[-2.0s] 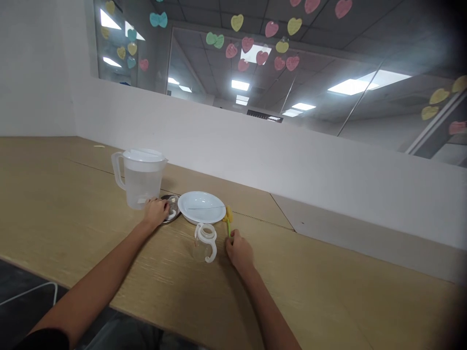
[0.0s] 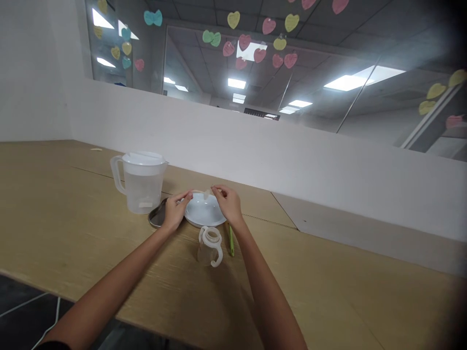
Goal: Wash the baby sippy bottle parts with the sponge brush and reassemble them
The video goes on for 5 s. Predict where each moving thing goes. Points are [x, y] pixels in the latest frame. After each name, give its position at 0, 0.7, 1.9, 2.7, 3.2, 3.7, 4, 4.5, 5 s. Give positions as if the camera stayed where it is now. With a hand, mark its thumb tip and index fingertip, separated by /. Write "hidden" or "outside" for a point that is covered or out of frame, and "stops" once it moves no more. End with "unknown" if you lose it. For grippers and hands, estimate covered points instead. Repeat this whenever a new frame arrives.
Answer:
thin wire straw brush: [208, 192] [208, 198] [219, 205] [211, 205] [208, 206] [206, 206] hidden hidden hidden
clear straw with valve disc and weight: [196, 195] [201, 203] [201, 209] stops
left hand: [193, 194]/[193, 191] [203, 206]/[205, 202] [204, 209]/[205, 206] [203, 210]/[206, 207] [204, 209]/[207, 209] stops
right hand: [215, 187]/[213, 189] [214, 195]/[212, 192] [236, 181]/[224, 202] [220, 189]/[214, 206] [213, 193]/[209, 207] [204, 198]/[205, 211] [203, 200]/[204, 208] [199, 206]/[197, 214] [200, 201]/[201, 211]

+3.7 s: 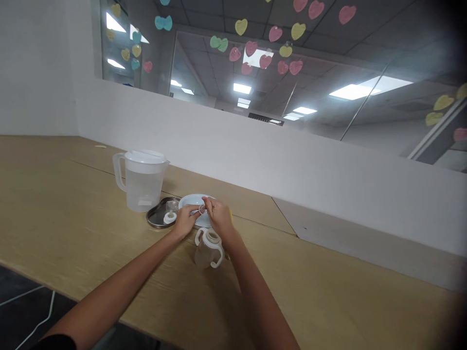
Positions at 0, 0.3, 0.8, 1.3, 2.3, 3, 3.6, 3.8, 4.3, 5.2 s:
right hand: [203, 198]/[203, 211] [202, 200]/[202, 208] [197, 206]/[195, 213] [199, 200]/[200, 211] [209, 191]/[208, 204] [206, 194]/[209, 212] stops

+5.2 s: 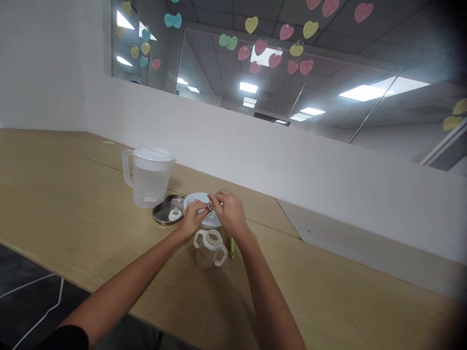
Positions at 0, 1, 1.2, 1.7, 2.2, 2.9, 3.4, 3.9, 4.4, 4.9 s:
thin wire straw brush: hidden [221, 205] [218, 213] [215, 213] [211, 212] [211, 212] hidden hidden hidden hidden
clear straw with valve disc and weight: [210, 206] [201, 207] [207, 211] [223, 197] [225, 211] [217, 232] [215, 240] stops
white screw collar with nipple: [175, 214] [175, 214] [175, 214] [175, 214] [175, 214] [177, 208] [203, 217] [201, 209] [209, 207] [210, 211]
left hand: [210, 208]/[213, 210] [197, 205]/[200, 205] [201, 209]/[205, 210] [218, 199]/[220, 199] [186, 200]/[185, 202] [179, 205]/[174, 208] [198, 212]/[199, 211] [194, 199]/[195, 208] [195, 203]/[195, 210] [197, 202]/[198, 204]
right hand: [210, 195]/[210, 207] [230, 199]/[228, 205] [230, 214]/[225, 214] [215, 202]/[218, 187] [220, 202]/[221, 195] [213, 238]/[214, 222] [195, 226]/[195, 207] [195, 215]/[196, 206] [199, 211]/[202, 203] [202, 216]/[204, 210]

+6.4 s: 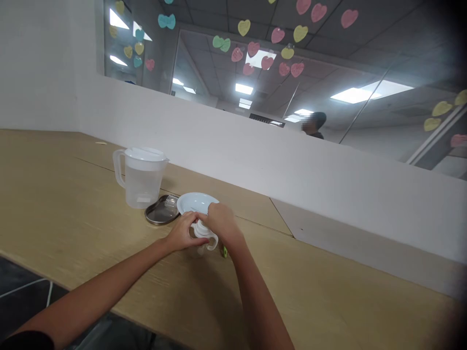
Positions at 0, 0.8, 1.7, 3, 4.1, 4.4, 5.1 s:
clear dome bottle cap: [171, 202] [171, 202] [171, 202] [170, 202] [195, 203] [212, 208] [206, 215]
left hand: [208, 239]/[203, 222] [207, 239]/[202, 222] [208, 240]/[204, 218] [167, 203]/[171, 199] [197, 212]/[196, 201] [208, 238]/[205, 210] [211, 239]/[206, 212]
right hand: [197, 212]/[209, 215] [203, 210]/[209, 211] [200, 226]/[202, 214] [203, 210]/[211, 208] [199, 199]/[201, 186] [205, 207]/[213, 203] [200, 219]/[208, 214]

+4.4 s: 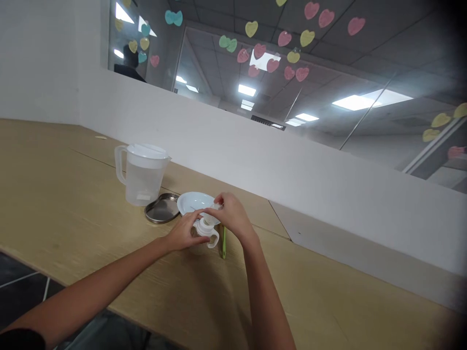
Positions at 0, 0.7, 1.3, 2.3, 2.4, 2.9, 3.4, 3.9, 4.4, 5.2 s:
clear dome bottle cap: [214, 209] [207, 216] [209, 218] [209, 220] [209, 219] [209, 220] [220, 211] [220, 218] [216, 217] [215, 216]
left hand: [208, 238]/[206, 210] [210, 239]/[207, 212] [207, 238]/[204, 213] [210, 238]/[206, 218] [210, 239]/[206, 218] [210, 239]/[207, 218] [209, 237]/[208, 215] [208, 239]/[203, 220] [207, 236]/[203, 219] [206, 235]/[202, 217]
right hand: [207, 208]/[214, 203] [201, 219]/[209, 214] [203, 225]/[216, 214] [278, 286]/[270, 283] [281, 295]/[269, 289] [234, 228]/[227, 226] [223, 207]/[221, 205] [216, 219]/[222, 211] [213, 220]/[216, 212] [218, 214]/[214, 216]

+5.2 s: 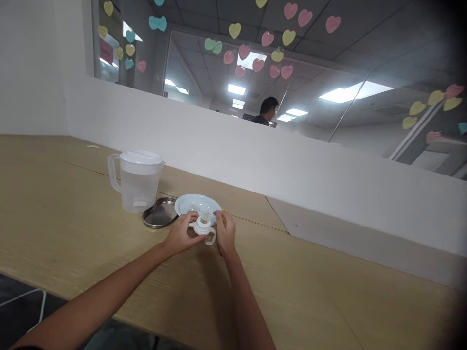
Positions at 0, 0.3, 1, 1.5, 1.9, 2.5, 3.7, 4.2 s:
clear straw with valve disc and weight: hidden hidden hidden [204, 225] [202, 224] [202, 223] [201, 221] [197, 195]
white screw collar with nipple: [204, 223] [205, 222] [208, 221] [216, 211] stops
left hand: [205, 235]/[200, 218] [205, 237]/[203, 214] [206, 239]/[204, 221] [206, 238]/[205, 219] [207, 230]/[208, 221] [204, 227]/[207, 218] [206, 225]/[205, 204] [202, 186]/[193, 171]
right hand: [216, 214]/[212, 217] [196, 227]/[202, 218] [205, 224]/[213, 206] [215, 216]/[222, 205] stops

